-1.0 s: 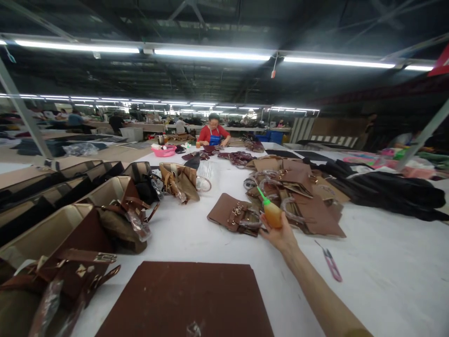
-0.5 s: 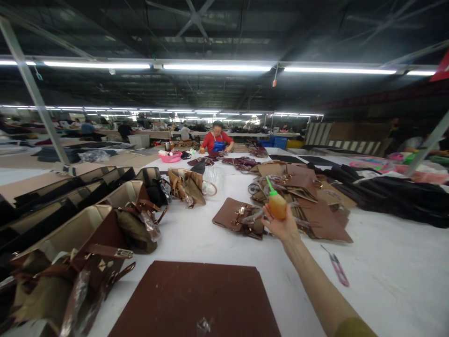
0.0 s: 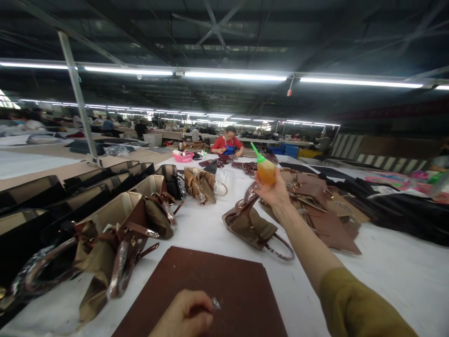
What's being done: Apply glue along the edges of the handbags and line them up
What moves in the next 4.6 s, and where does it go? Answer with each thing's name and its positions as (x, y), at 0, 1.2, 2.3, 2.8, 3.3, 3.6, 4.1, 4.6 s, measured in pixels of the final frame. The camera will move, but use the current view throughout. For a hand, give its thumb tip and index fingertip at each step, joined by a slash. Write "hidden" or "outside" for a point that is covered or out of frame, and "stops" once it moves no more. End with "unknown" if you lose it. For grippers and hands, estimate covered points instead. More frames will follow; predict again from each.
amber glue bottle with green nozzle: (266, 171) (271, 164) (274, 216) (291, 211) (267, 211) (259, 223) (269, 229) (268, 228)
brown leather handbag with tan lining: (251, 226) (227, 268) (204, 297) (218, 281) (227, 304) (223, 308) (225, 308) (207, 306)
right hand: (278, 168)/(263, 169) (286, 163)/(264, 160) (285, 210)/(270, 209) (303, 205)/(282, 205) (279, 203)/(256, 205) (270, 216)/(247, 218) (283, 222)/(259, 220) (283, 220)/(264, 219)

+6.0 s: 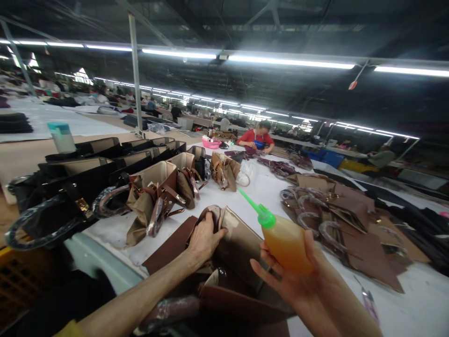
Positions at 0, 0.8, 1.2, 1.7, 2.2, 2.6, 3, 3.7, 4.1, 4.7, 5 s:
amber glue bottle with green nozzle: (286, 243) (301, 269) (321, 265) (286, 265) (280, 263) (280, 265) (276, 268) (276, 273) (273, 287) (269, 325) (266, 336)
brown leather handbag with tan lining: (228, 271) (205, 263) (180, 276) (168, 290) (167, 293) (166, 296) (165, 297) (169, 308) (167, 308) (168, 316) (168, 315)
left hand: (226, 230)/(215, 221) (223, 213)/(220, 216) (212, 233)/(211, 234) (200, 254)/(202, 255) (198, 256)/(200, 258) stops
right hand: (301, 230)/(276, 227) (310, 259)/(294, 252) (324, 272)/(320, 243) (289, 274)/(295, 246) (281, 270)/(287, 244) (281, 274)/(287, 246) (277, 278)/(282, 251) (279, 278)/(280, 253) (276, 300)/(275, 265) outside/(268, 293) outside/(264, 304)

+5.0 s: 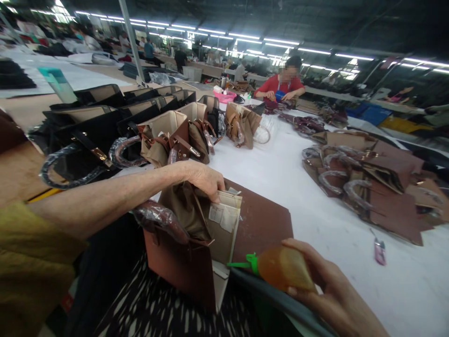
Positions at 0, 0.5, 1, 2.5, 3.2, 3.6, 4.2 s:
amber glue bottle with green nozzle: (283, 268) (280, 275) (301, 246) (273, 222) (273, 227) (273, 228) (274, 237)
brown leather handbag with tan lining: (192, 243) (192, 243) (198, 203) hidden (191, 240) (189, 245) (187, 248)
left hand: (216, 203)/(216, 203) (216, 203)/(215, 204) (219, 171)/(221, 168) unknown
right hand: (289, 284)/(282, 245) (284, 288)/(279, 251) (309, 244)/(295, 228) (274, 225)/(275, 210) (276, 226)/(276, 215) (277, 229)/(276, 218) (279, 235)/(275, 226)

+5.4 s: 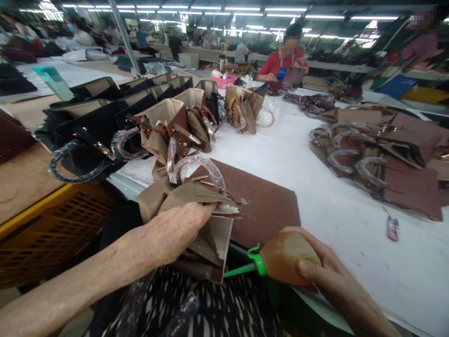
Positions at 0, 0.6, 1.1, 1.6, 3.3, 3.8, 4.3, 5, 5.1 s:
amber glue bottle with green nozzle: (288, 258) (292, 260) (292, 276) (276, 235) (436, 179) (288, 107) (287, 119) (342, 131) (345, 134)
brown leather handbag with tan lining: (194, 229) (193, 230) (193, 229) (192, 220) (239, 185) (232, 189) (221, 194) (258, 212) (258, 215)
left hand: (191, 225)/(217, 207) (195, 222)/(216, 208) (196, 220)/(219, 203) (198, 207)/(215, 204) (257, 215)/(262, 226) unknown
right hand: (296, 259)/(282, 234) (297, 257)/(283, 244) (300, 271)/(286, 248) (278, 240)/(282, 221) outside/(406, 160) (316, 101)/(285, 106) (308, 113)/(281, 115) (381, 108)/(336, 118) (391, 111)/(336, 121)

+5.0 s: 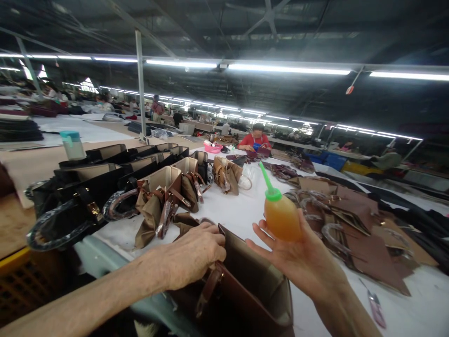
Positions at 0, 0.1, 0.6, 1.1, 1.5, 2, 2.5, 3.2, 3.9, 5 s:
amber glue bottle with green nozzle: (282, 217) (283, 220) (283, 232) (286, 226) (288, 227) (286, 228) (285, 229) (283, 229) (291, 229) (292, 281)
brown leather handbag with tan lining: (239, 286) (238, 288) (235, 284) (233, 280) (238, 277) (236, 277) (236, 277) (234, 280) hidden (169, 308)
left hand: (217, 263)/(217, 272) (211, 261)/(220, 270) (222, 240)/(219, 229) (232, 246)/(230, 228) (218, 224)/(217, 230) (214, 211)/(225, 208) (214, 241)/(214, 233) (239, 251)/(226, 241) unknown
right hand: (296, 207)/(277, 209) (299, 210)/(277, 211) (299, 224)/(272, 221) (302, 218)/(278, 218) (302, 219)/(278, 217) (301, 220)/(275, 219) (301, 220)/(273, 220) (301, 222)/(273, 221) (307, 222)/(280, 221) (288, 291)/(295, 260)

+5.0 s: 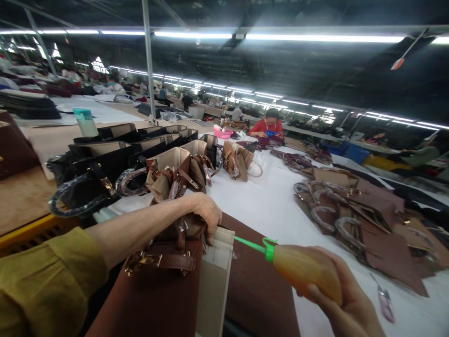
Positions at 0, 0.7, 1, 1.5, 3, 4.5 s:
amber glue bottle with green nozzle: (304, 271) (296, 264) (296, 269) (294, 273) (293, 266) (277, 311)
left hand: (214, 251)/(212, 243) (212, 257)/(209, 247) (211, 254)/(209, 248) (211, 251)/(208, 242) (215, 245)/(216, 240) (213, 242)/(213, 238)
right hand: (300, 280)/(309, 250) (297, 270)/(303, 244) (297, 278)/(303, 250) (294, 286)/(300, 255) (294, 275)/(297, 247) (280, 326)/(279, 285)

